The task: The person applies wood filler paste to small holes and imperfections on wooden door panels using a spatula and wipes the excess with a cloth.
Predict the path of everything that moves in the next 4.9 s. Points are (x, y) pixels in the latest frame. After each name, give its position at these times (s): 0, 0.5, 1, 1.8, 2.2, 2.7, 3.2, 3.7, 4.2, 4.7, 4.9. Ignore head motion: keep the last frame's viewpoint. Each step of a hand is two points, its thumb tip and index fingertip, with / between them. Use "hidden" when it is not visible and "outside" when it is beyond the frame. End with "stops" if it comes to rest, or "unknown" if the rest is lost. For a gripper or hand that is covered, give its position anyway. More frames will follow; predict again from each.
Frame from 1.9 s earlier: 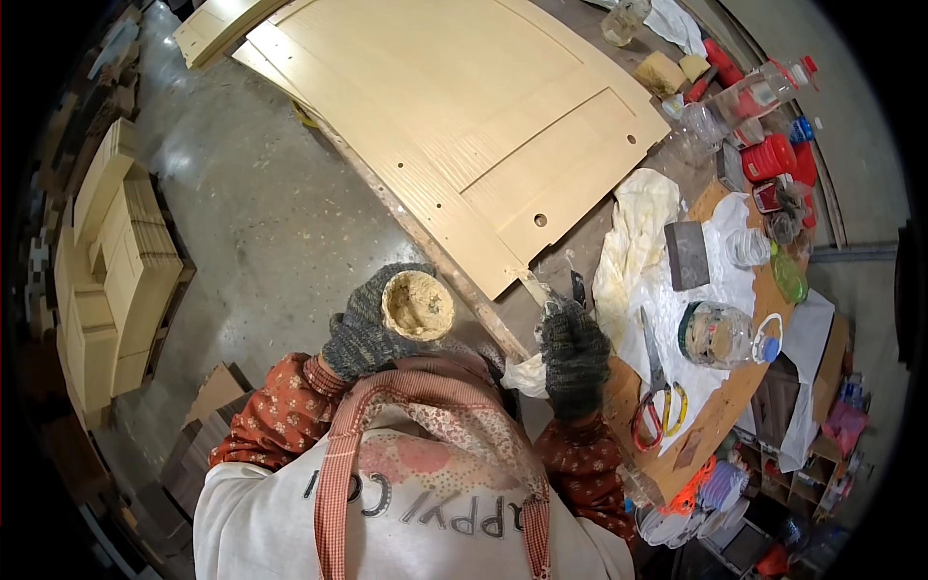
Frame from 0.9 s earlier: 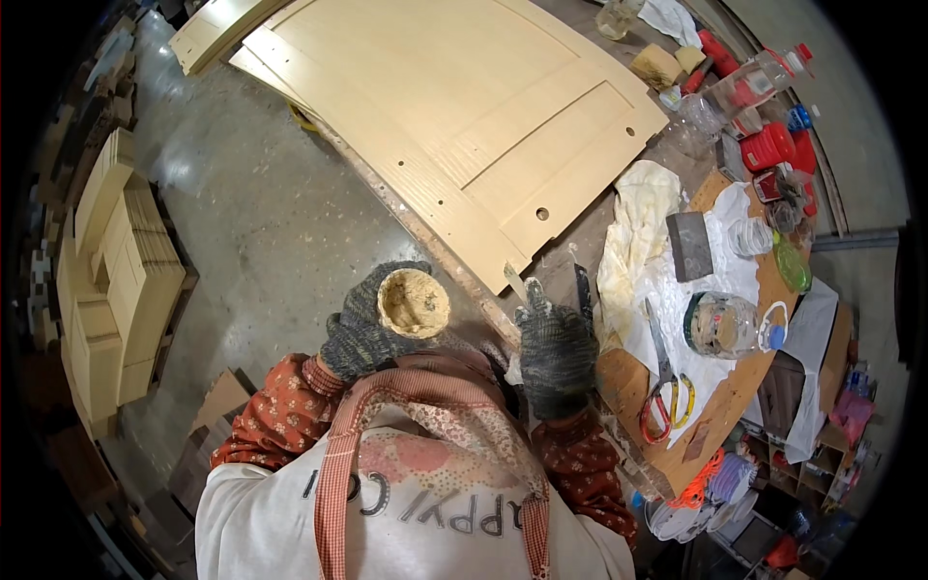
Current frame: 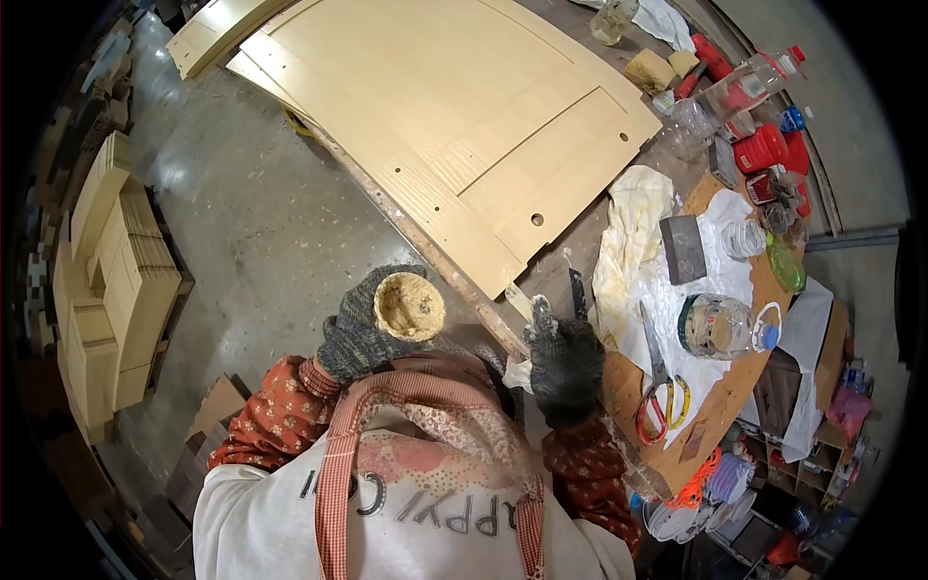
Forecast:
narrow filler spatula: (521, 303) (528, 294) (532, 292) (534, 297) (544, 286) (535, 286) (545, 293) (547, 283) (536, 287) (511, 296) (520, 289)
right hand: (543, 328)/(547, 309) (541, 318)/(536, 312) (552, 321)/(545, 309) (550, 325)/(548, 316) (555, 319)/(553, 308) (556, 321)/(551, 309) (553, 326)/(548, 315) (558, 325)/(558, 306) (542, 323)/(545, 293) (526, 326)/(526, 299) (531, 324)/(529, 297)

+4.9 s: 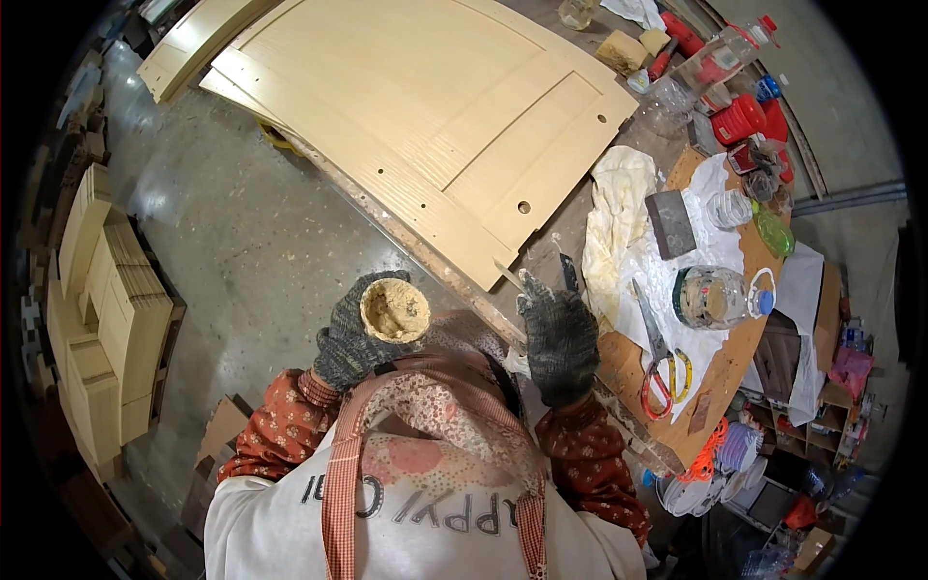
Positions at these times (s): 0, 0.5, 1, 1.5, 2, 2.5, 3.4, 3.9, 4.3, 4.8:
small cup of wood filler: (394, 310) (393, 309) (378, 307) (313, 321) (317, 321) (321, 320) (299, 258) (356, 209) (478, 138) hidden
narrow filler spatula: (512, 278) (506, 292) (490, 250) (446, 179) (450, 177) (456, 175) (464, 217) (379, 113) (547, 92) hidden
left hand: (413, 334)/(402, 282) (417, 336)/(397, 278) (392, 330)/(379, 275) (338, 340)/(309, 296) unknown
right hand: (526, 312)/(522, 285) (524, 315)/(517, 293) (513, 302)/(508, 278) (477, 198)/(466, 174) (485, 195)/(462, 167) (490, 189)/(463, 161) (469, 278)/(470, 250) (324, 213)/(360, 148) (445, 148)/(517, 105) (711, 198)/(745, 210)

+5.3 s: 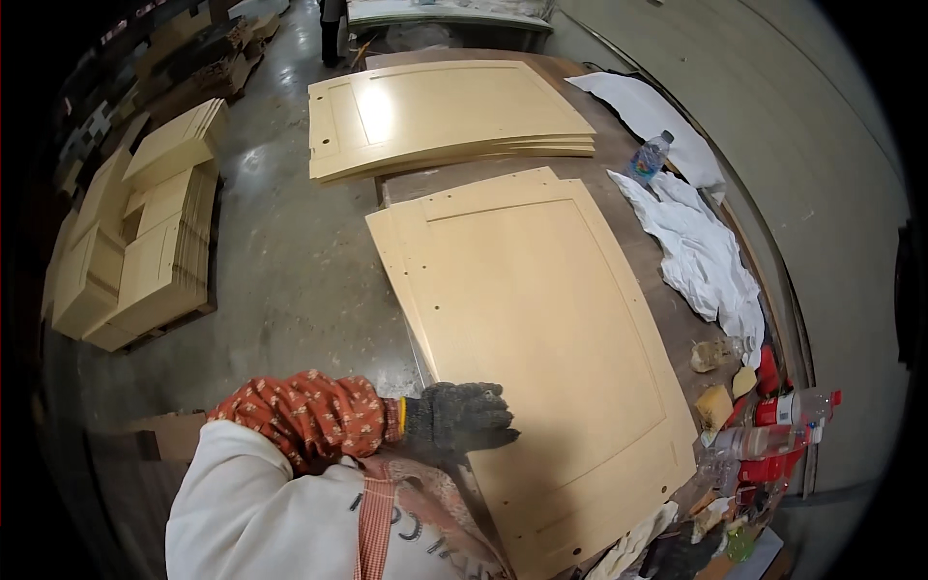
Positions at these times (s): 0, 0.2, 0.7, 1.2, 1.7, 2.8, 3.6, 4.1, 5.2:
narrow filler spatula: hidden hidden (497, 508) (449, 546) (405, 575) (381, 522) (372, 503) (365, 507) (351, 498)
cream wooden door panel: (539, 345) (542, 351) (514, 345) (537, 401) (526, 386) (531, 386) (529, 385) (536, 392) (536, 395)
left hand: (487, 432)/(516, 433) (497, 441)/(513, 435) (431, 449)/(463, 443) (439, 372)/(477, 383) (370, 453)/(392, 440) (390, 443)/(413, 422) (396, 431)/(419, 414) (400, 426)/(420, 408) (404, 427)/(423, 412)
right hand: (692, 523)/(731, 523) (564, 524)/(620, 512) (423, 510)/(487, 510) (363, 525)/(387, 521) outside (363, 542)/(378, 536) (367, 526)/(387, 519) (356, 531)/(369, 526) (342, 523)/(355, 516)

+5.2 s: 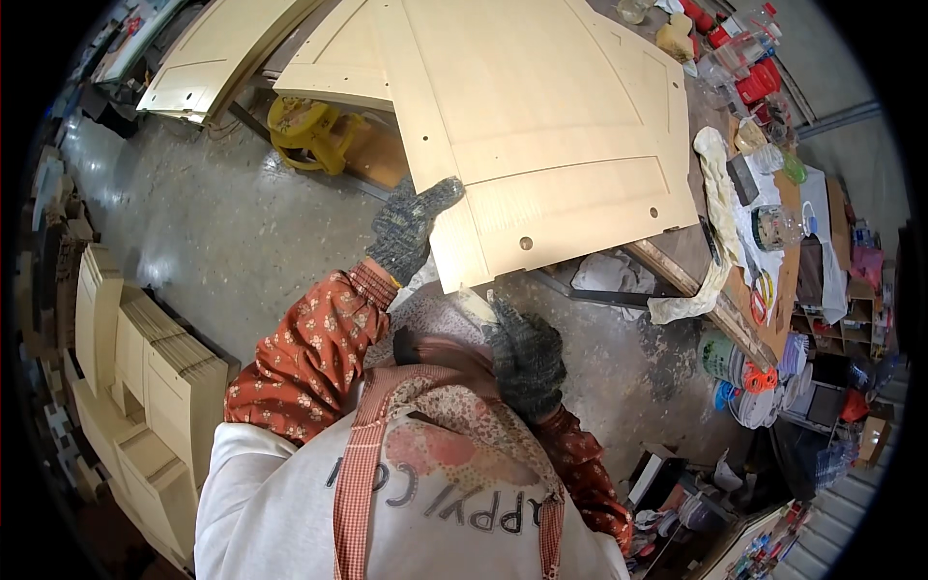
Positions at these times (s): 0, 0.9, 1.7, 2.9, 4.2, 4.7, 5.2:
narrow filler spatula: (477, 306) (488, 296) (489, 298) (488, 287) (488, 300) stops
right hand: (494, 342)/(498, 317) (496, 329)/(503, 301) (496, 329)/(513, 291) (497, 317)/(500, 283) (497, 335)/(503, 306) (492, 330)/(496, 305) (493, 328)/(499, 303)

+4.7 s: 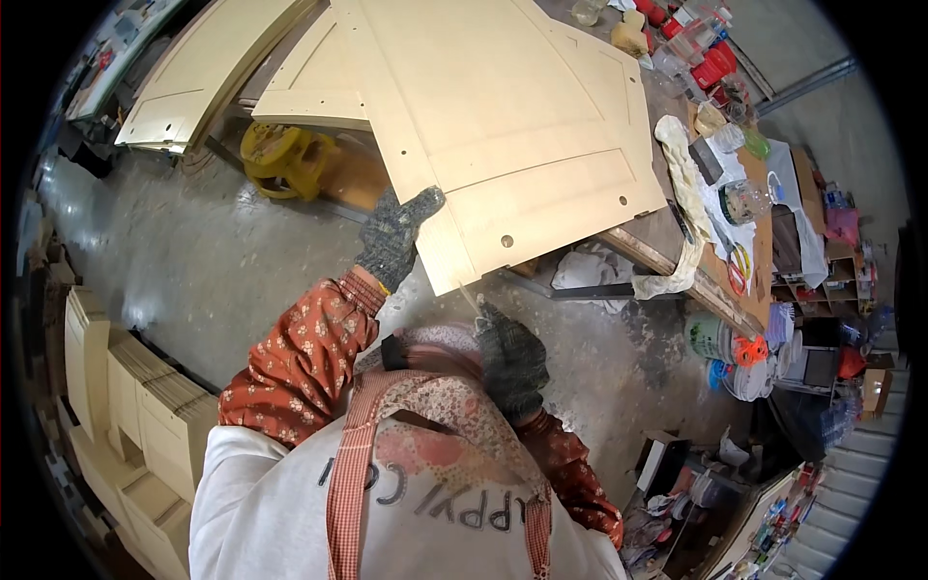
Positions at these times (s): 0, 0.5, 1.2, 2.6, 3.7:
right hand: (482, 328)/(483, 304) (483, 325)/(485, 301) (474, 325)/(477, 298) (499, 329)/(499, 293) (498, 317)/(484, 315)

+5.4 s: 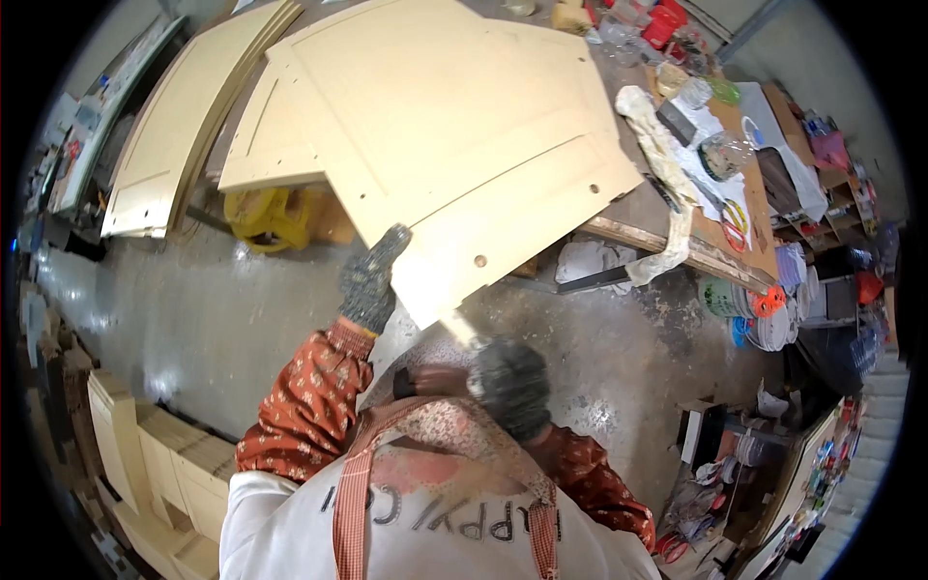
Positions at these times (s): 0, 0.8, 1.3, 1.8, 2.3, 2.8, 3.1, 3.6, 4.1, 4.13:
narrow filler spatula: (461, 331) (570, 275) (585, 215) (599, 213) (561, 190) (535, 159) stops
cream wooden door panel: (442, 145) (434, 136) (437, 120) (435, 125) (412, 139) (419, 141) (418, 137) (421, 140) (415, 155) (417, 155)
left hand: (404, 250)/(401, 231) (313, 247)/(331, 238) (483, 249)/(485, 244) (489, 272)/(484, 268) (415, 285)/(418, 281) (460, 303)/(449, 284) (469, 300)/(468, 277) (470, 299)/(464, 279) (474, 304)/(471, 279) (475, 302)/(474, 275)
right hand: (486, 361)/(479, 346) (590, 294)/(582, 296) (607, 239)/(601, 218) (618, 235)/(609, 208) (590, 211)/(581, 185) (551, 185)/(540, 163) (552, 180)/(545, 159) (574, 197)/(552, 162) stops

